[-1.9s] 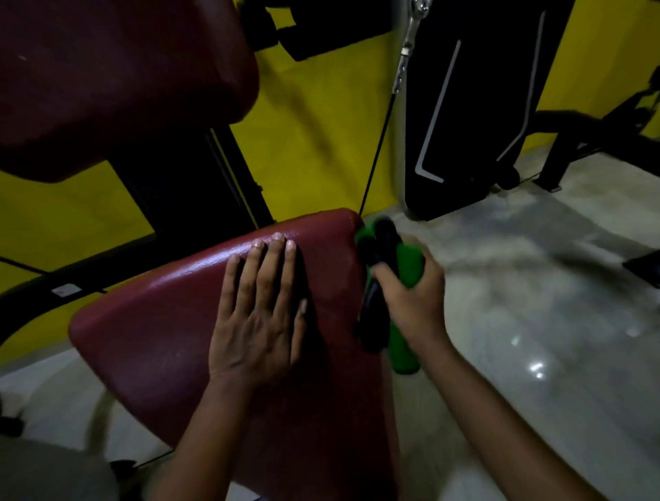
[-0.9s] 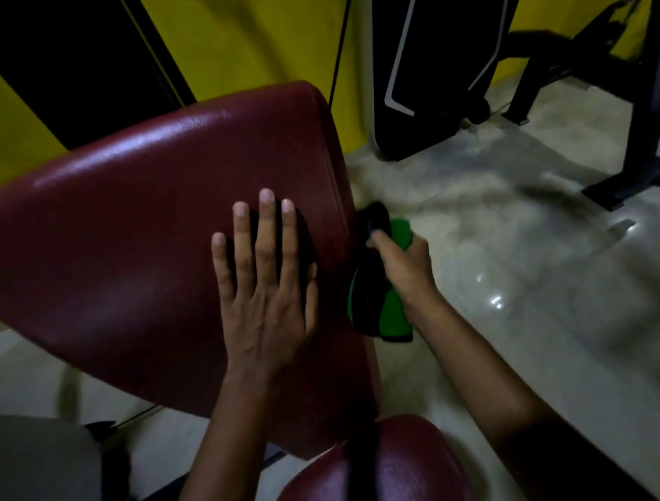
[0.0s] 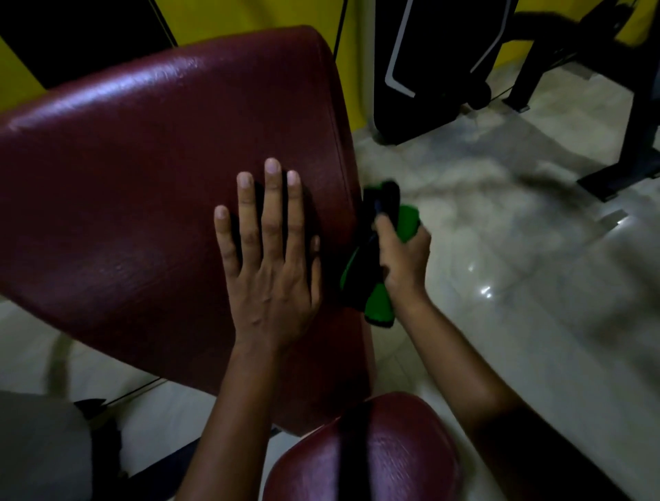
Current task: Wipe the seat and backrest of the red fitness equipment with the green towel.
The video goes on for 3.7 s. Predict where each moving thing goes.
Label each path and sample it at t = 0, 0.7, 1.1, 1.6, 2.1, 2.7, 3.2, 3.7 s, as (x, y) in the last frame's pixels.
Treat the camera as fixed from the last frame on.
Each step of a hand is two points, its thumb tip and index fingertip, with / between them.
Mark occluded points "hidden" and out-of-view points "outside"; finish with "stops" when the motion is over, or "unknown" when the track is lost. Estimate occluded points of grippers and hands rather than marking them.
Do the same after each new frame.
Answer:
green and black towel: (378, 256) (381, 300) (382, 292) (381, 318) (379, 318) (382, 344) (381, 361) (387, 298)
left hand: (305, 232)/(280, 175) (319, 271)/(301, 223) (317, 283)/(304, 241) (321, 314)/(316, 281) (319, 327)/(320, 296) (321, 340)/(318, 316) (320, 347)/(318, 322) (248, 318)/(223, 256)
right hand: (377, 219)/(379, 227) (377, 261)/(379, 271) (374, 268)/(380, 277) (374, 292)/(378, 298) (376, 298)/(381, 307) (382, 324)/(381, 332) (382, 335)/(381, 342) (374, 265)/(379, 239)

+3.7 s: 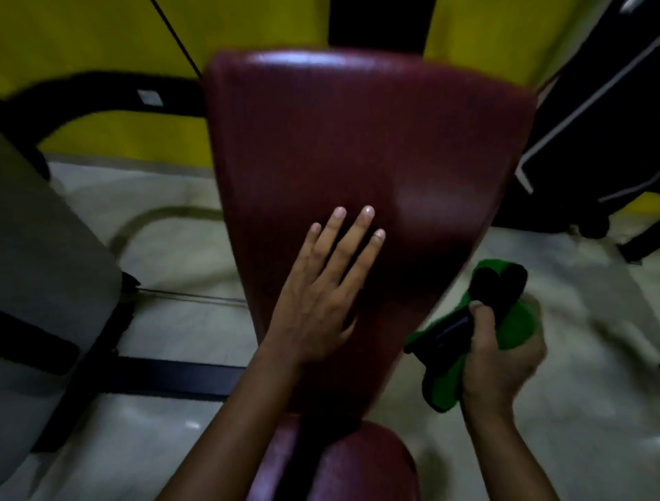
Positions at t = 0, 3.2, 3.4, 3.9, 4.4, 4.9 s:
green and black towel: (471, 329) hidden hidden (257, 286) (255, 315) (257, 338)

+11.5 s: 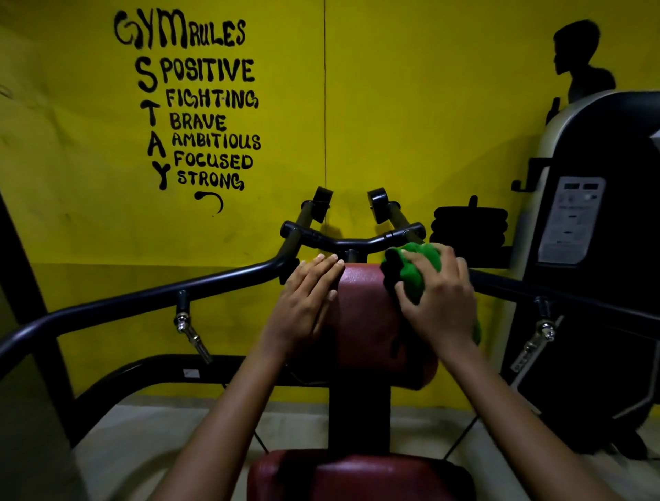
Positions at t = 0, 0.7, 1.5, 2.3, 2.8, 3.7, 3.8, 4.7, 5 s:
green and black towel: (425, 289) (422, 371) (401, 323) (365, 313) (347, 337) (439, 310) (442, 295) (446, 308) (438, 380)
left hand: (333, 285)/(338, 259) (333, 289)/(337, 262) (327, 281)/(340, 260) (326, 270)/(339, 261) (327, 273)/(340, 261) (361, 299)/(353, 262) stops
right hand: (398, 280)/(406, 254) (390, 357)/(377, 338) (366, 332)/(356, 298) (331, 311)/(320, 288) (316, 325)/(303, 317) (423, 291)/(430, 267) (431, 272)/(435, 256) (430, 282)/(435, 270) (425, 356)/(441, 335)

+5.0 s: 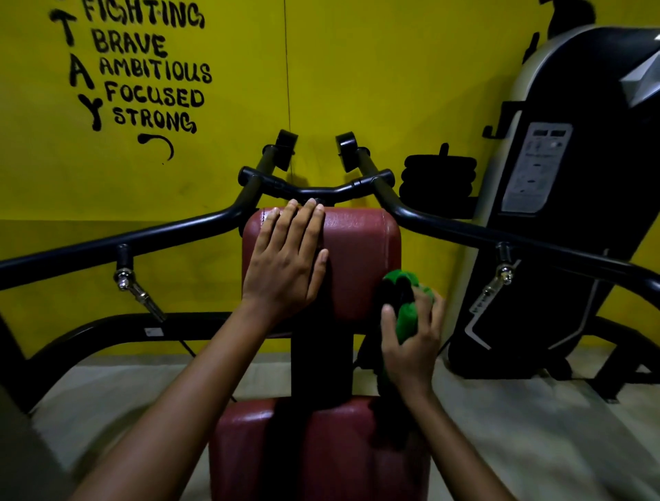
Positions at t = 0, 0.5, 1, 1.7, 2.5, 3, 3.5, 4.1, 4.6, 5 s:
green and black towel: (399, 325) (386, 353) (388, 278) (365, 258) (287, 266) (273, 290) (264, 226) (258, 289) (258, 232) (270, 309)
left hand: (321, 245)/(311, 204) (321, 247)/(313, 206) (306, 273)/(297, 231) (276, 403)/(274, 406) (266, 437)/(262, 401) (270, 442)/(262, 398) (270, 439)/(262, 399) (269, 439)/(262, 399) (267, 439)/(261, 401) (268, 445)/(263, 403)
right hand: (387, 303)/(404, 281) (379, 319)/(401, 305) (358, 278)/(367, 235) (327, 251)/(337, 214) (247, 297)/(247, 265) (233, 323)/(243, 312) (209, 268)/(219, 243) (213, 334)/(221, 310) (214, 271)/(222, 243) (226, 342)/(248, 322)

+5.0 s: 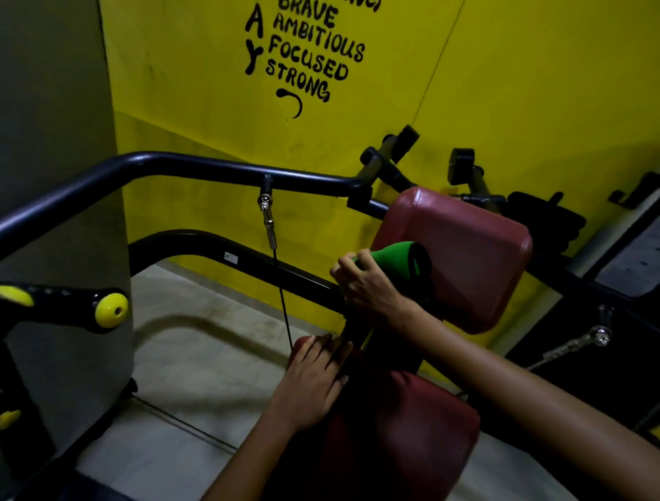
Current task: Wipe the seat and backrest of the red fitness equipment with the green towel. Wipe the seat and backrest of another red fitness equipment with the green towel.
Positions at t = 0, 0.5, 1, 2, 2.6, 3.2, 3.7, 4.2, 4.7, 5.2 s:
green and black towel: (390, 272) (495, 329) (454, 370) (366, 483) outside hidden hidden hidden hidden outside
left hand: (343, 379)/(346, 346) (345, 379)/(348, 349) (350, 363)/(348, 351) (223, 480)/(232, 436) outside unknown
right hand: (349, 283)/(362, 276) (451, 344)/(448, 333) (420, 388)/(419, 362) (348, 467)/(371, 414) outside unknown

